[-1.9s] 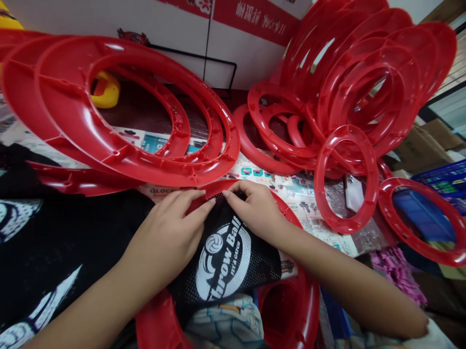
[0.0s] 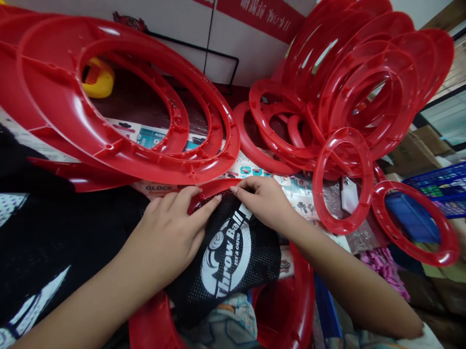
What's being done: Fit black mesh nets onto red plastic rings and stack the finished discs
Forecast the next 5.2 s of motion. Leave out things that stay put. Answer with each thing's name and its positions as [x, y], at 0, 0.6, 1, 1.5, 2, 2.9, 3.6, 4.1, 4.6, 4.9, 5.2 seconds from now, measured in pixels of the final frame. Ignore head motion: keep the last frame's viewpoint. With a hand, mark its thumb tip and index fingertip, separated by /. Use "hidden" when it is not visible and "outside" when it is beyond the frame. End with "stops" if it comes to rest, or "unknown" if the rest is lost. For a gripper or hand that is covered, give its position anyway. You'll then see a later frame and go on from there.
large red plastic ring: [223, 279] [222, 280] [221, 282] [221, 281] [220, 283] [219, 282] [218, 283] [217, 282] stops
left hand: [201, 219]/[218, 196] [200, 221]/[218, 197] [203, 224]/[221, 200] [202, 225]/[221, 201] [200, 226]/[220, 201] stops
right hand: [234, 186]/[235, 198] [235, 189]/[236, 195] [248, 190]/[246, 199] [245, 188]/[245, 195] [259, 194]/[256, 200] [255, 190]/[254, 197] [263, 200]/[261, 194] [268, 198]/[265, 190] stops

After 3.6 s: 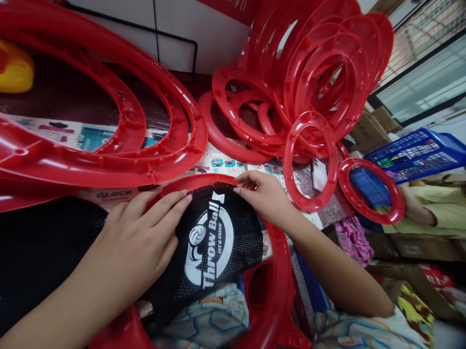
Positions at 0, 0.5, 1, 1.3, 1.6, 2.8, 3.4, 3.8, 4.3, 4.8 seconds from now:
left hand: [170, 225]/[190, 197] [171, 223]/[190, 197] [171, 224]/[189, 198] [171, 225]/[189, 198] [170, 226]/[187, 197] [228, 219]/[237, 195] [228, 218]/[238, 195] [229, 215]/[239, 193] [230, 216]/[241, 195] [229, 216]/[241, 197]
right hand: [237, 188]/[234, 182] [242, 185]/[239, 178] [243, 186]/[237, 182] [244, 186]/[239, 181] [245, 187]/[238, 179] [251, 194]/[247, 194] [251, 193]/[252, 202] [252, 191]/[251, 199] [255, 195]/[254, 202] [254, 194]/[253, 201]

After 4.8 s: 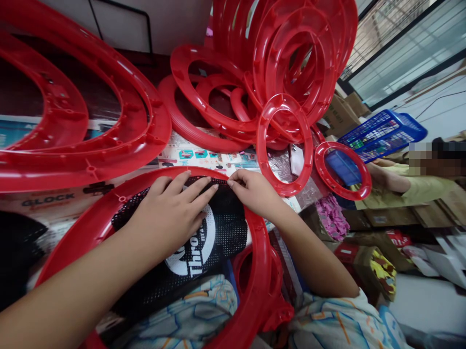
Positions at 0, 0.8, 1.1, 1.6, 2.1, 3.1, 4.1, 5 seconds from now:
large red plastic ring: [160, 268] [162, 270] [166, 271] [166, 272] [172, 272] [172, 263] [168, 264] [167, 264]
left hand: [203, 207]/[216, 186] [205, 209]/[221, 187] [208, 207]/[224, 186] [201, 205]/[215, 181] [213, 203]/[219, 177] [212, 214]/[227, 188] [212, 211]/[223, 183] [212, 213]/[223, 184]
right hand: [230, 181]/[229, 188] [231, 184]/[229, 189] [232, 184]/[230, 189] [227, 197]/[238, 195] [230, 189]/[228, 192] [237, 185]/[236, 191] [243, 193]/[244, 200] [244, 194]/[248, 204]

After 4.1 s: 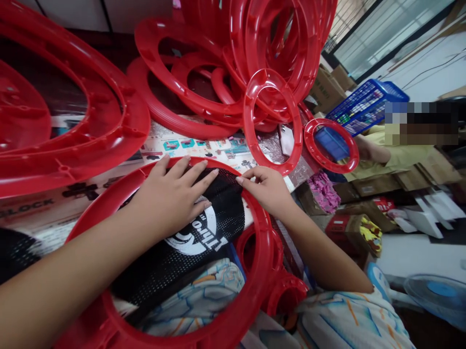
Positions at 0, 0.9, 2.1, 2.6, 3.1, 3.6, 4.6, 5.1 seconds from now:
left hand: [209, 198]/[216, 170] [209, 200]/[216, 171] [207, 198]/[206, 166] [207, 199]/[206, 166] [207, 199]/[206, 166] [199, 192]/[196, 161] [203, 193]/[197, 159] [203, 193]/[197, 159]
right hand: [238, 177]/[239, 184] [239, 179]/[244, 187] [243, 178]/[240, 184] [244, 180]/[242, 186] [242, 182]/[241, 187] [231, 195]/[247, 194] [248, 184]/[247, 190] [248, 180]/[251, 189]

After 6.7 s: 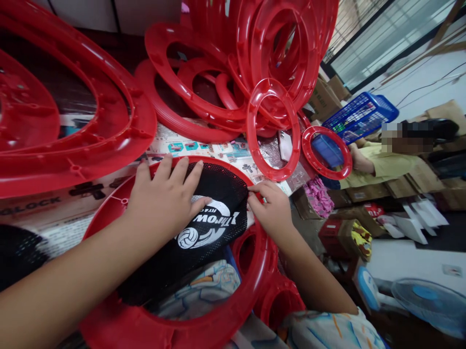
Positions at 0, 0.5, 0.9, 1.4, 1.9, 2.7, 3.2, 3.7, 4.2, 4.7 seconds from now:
black mesh net with white logo: [188, 228] [189, 231] [190, 232] [190, 233] [190, 233] [191, 233] [187, 234] [185, 248] [185, 244] [186, 241]
left hand: [206, 195]/[199, 161] [205, 196]/[195, 163] [204, 197]/[198, 163] [205, 197]/[201, 165] [205, 198]/[201, 165] [205, 199]/[202, 166] [203, 197]/[191, 163] [208, 192]/[184, 182] [213, 205]/[219, 175] [211, 206]/[218, 178]
right hand: [253, 192]/[245, 191] [235, 203]/[240, 210] [244, 199]/[246, 199] [250, 190]/[249, 180] [253, 188]/[254, 179] [250, 183]/[248, 175] [237, 203]/[242, 208] [231, 193]/[233, 201] [233, 184]/[227, 186] [242, 175]/[236, 159]

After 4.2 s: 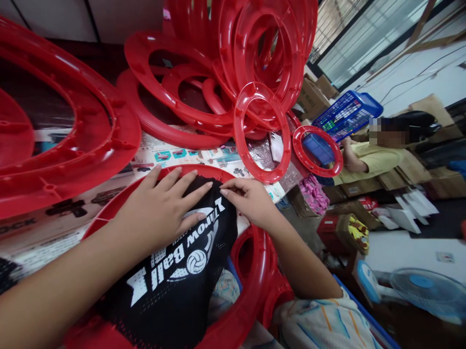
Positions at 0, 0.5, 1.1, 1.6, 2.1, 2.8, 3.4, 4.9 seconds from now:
black mesh net with white logo: [175, 254] [177, 250] [178, 249] [178, 250] [175, 255] [183, 263] stops
left hand: [204, 212]/[209, 181] [202, 213]/[209, 183] [201, 214]/[207, 183] [201, 215]/[207, 184] [201, 217]/[208, 185] [192, 217]/[181, 199] [201, 210]/[206, 179] [199, 211]/[203, 175]
right hand: [223, 189]/[218, 191] [233, 179]/[226, 163] [234, 178]/[222, 176] [231, 179]/[219, 181] [220, 179]/[220, 189] [214, 199]/[218, 204] [217, 186]/[208, 182] [218, 174]/[209, 170]

